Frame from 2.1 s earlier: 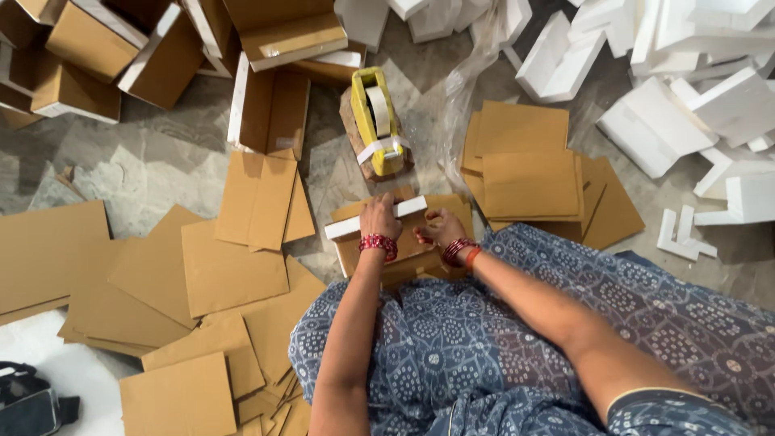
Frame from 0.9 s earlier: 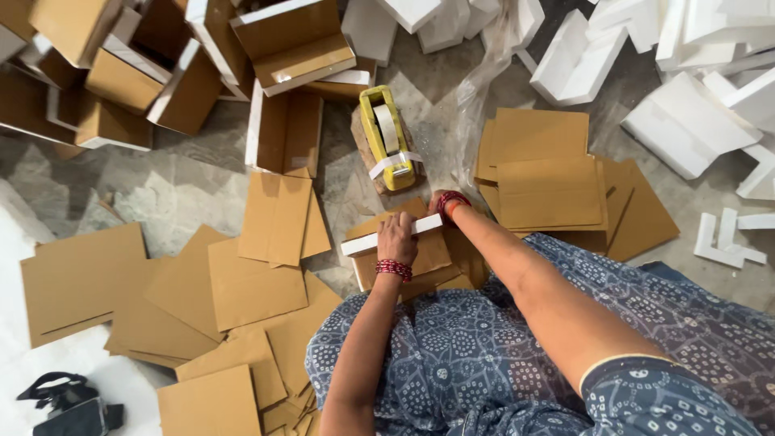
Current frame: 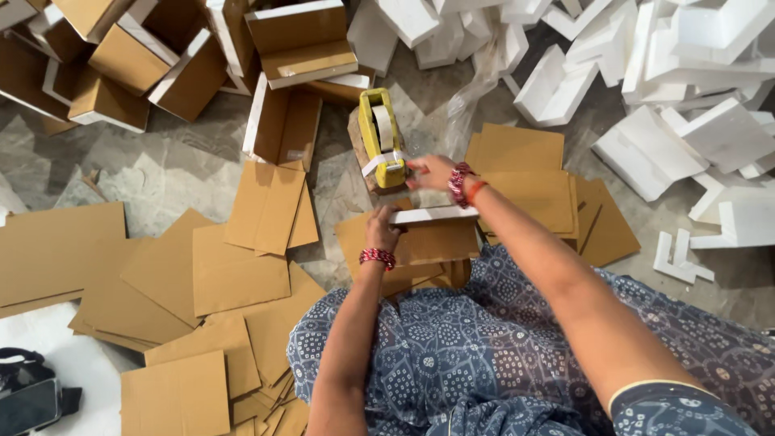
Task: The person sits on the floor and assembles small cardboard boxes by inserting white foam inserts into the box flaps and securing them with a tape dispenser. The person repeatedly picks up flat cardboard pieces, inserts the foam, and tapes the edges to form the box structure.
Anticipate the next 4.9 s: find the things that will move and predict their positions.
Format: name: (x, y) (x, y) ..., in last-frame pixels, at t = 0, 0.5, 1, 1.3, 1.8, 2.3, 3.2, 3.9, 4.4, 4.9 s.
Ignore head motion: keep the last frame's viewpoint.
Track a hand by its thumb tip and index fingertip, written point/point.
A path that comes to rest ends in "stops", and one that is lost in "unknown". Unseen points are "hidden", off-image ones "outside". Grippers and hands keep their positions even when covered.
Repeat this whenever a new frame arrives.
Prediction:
foam corner piece covered in cardboard: (434, 234) (445, 224) (451, 228) (448, 227) (451, 226) (450, 235) hidden hidden hidden hidden
white L-shaped foam insert: (556, 87) (556, 87) (556, 87) (556, 87) (556, 87) (556, 87) (556, 87) (565, 87) (460, 241) (408, 260)
brown cardboard sheet: (378, 248) (378, 248) (378, 248) (378, 248) (378, 248) (378, 248) (378, 248) (378, 248) (401, 235) (405, 221)
left hand: (404, 228)/(398, 210) (410, 224)/(404, 209) (415, 232)/(414, 210) (413, 226)/(410, 214) (423, 231)/(412, 217) (419, 232)/(406, 221) (369, 250)/(343, 206) (373, 252)/(351, 214) (379, 220)/(367, 210) (377, 213)/(375, 204)
right hand: (414, 187)/(411, 167) (416, 210)/(417, 212) (420, 238)/(416, 235) (424, 231)/(427, 236) (404, 198)/(408, 198) (420, 201)/(420, 193) (478, 39)/outside (582, 96)/(583, 93) (497, 220)/(480, 206) (442, 243)/(428, 239)

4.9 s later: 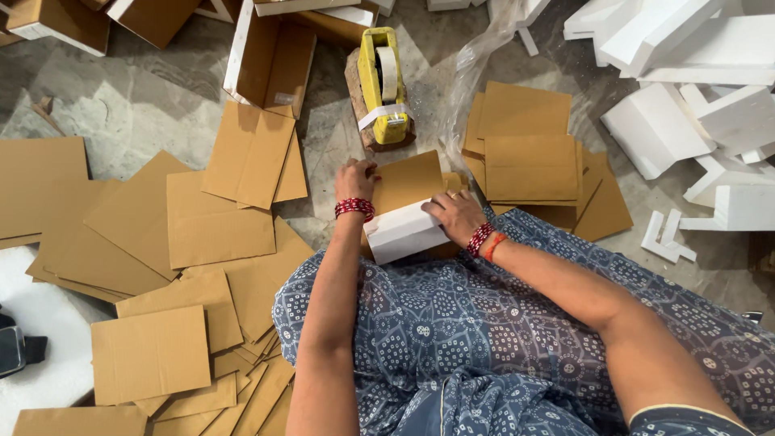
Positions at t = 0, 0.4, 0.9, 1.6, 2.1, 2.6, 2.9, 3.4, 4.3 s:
white L-shaped foam insert: (408, 230) (400, 227) (425, 219) (432, 205) (426, 210) (424, 200) (432, 195) (428, 193) (415, 192)
creased brown cardboard sheet: (530, 167) (530, 167) (530, 167) (532, 166) (448, 241) (428, 227) (434, 217) (432, 214) (412, 218)
left hand: (375, 176)/(373, 167) (386, 186)/(386, 183) (396, 215)/(400, 192) (400, 211)/(403, 188) (399, 210)/(400, 190) (411, 212)/(408, 184) (402, 199)/(405, 186) (402, 199)/(407, 183) (386, 203)/(368, 167)
right hand: (442, 213)/(427, 208) (421, 208)/(415, 176) (431, 202)/(427, 175) (536, 181)/(534, 130) (478, 220)/(472, 214) (429, 209)/(429, 202) (441, 193)/(438, 165) (441, 203)/(438, 155) (432, 194)/(437, 175)

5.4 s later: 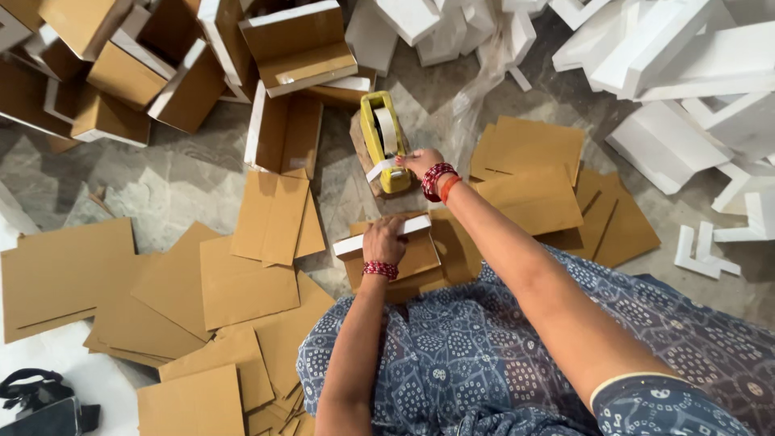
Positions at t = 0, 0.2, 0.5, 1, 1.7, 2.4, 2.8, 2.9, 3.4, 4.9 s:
white L-shaped foam insert: (385, 242) (382, 236) (383, 238) (384, 247) (383, 248) (381, 253) (408, 236) (411, 225) (442, 223) (443, 220)
creased brown cardboard sheet: (397, 259) (394, 253) (396, 257) (397, 265) (396, 264) (394, 271) (413, 256) (419, 244) (439, 248) (443, 244)
left hand: (402, 238)/(405, 221) (400, 228)/(401, 210) (403, 233)/(402, 217) (402, 242)/(400, 223) (402, 247)/(404, 227) (403, 245)/(402, 229) (381, 239)/(376, 222) (391, 235)/(384, 218) (414, 234)/(404, 216) (413, 232)/(408, 225)
right hand: (396, 161)/(405, 166) (414, 194)/(419, 196) (423, 236)/(425, 236) (421, 236)/(431, 231) (395, 211)/(407, 211) (417, 228)/(414, 219) (440, 233)/(433, 209) (427, 216)/(424, 191) (397, 184)/(403, 188) (399, 189)/(401, 191)

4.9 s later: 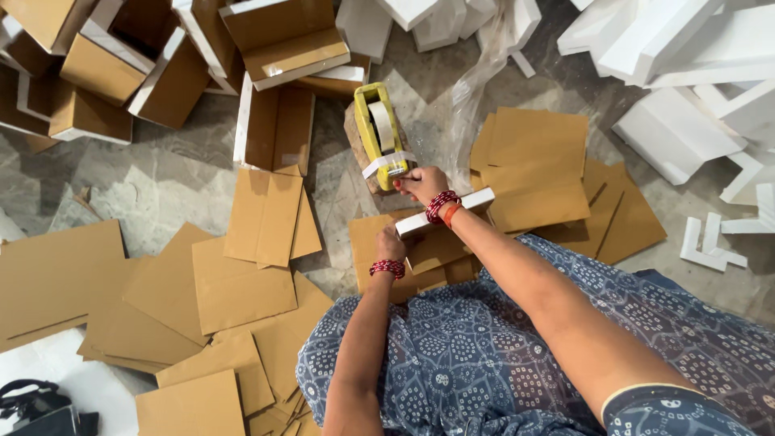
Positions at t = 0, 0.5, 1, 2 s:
white L-shaped foam insert: (446, 219) (450, 234) (455, 226) (374, 236)
creased brown cardboard sheet: (446, 243) (448, 256) (453, 243) (390, 252)
left hand: (415, 232)/(410, 224) (424, 244)/(405, 221) (417, 231)/(403, 216) (392, 231)/(393, 208)
right hand: (400, 188)/(402, 190) (417, 219)/(420, 219) (440, 232)/(437, 213) (385, 156)/(394, 157)

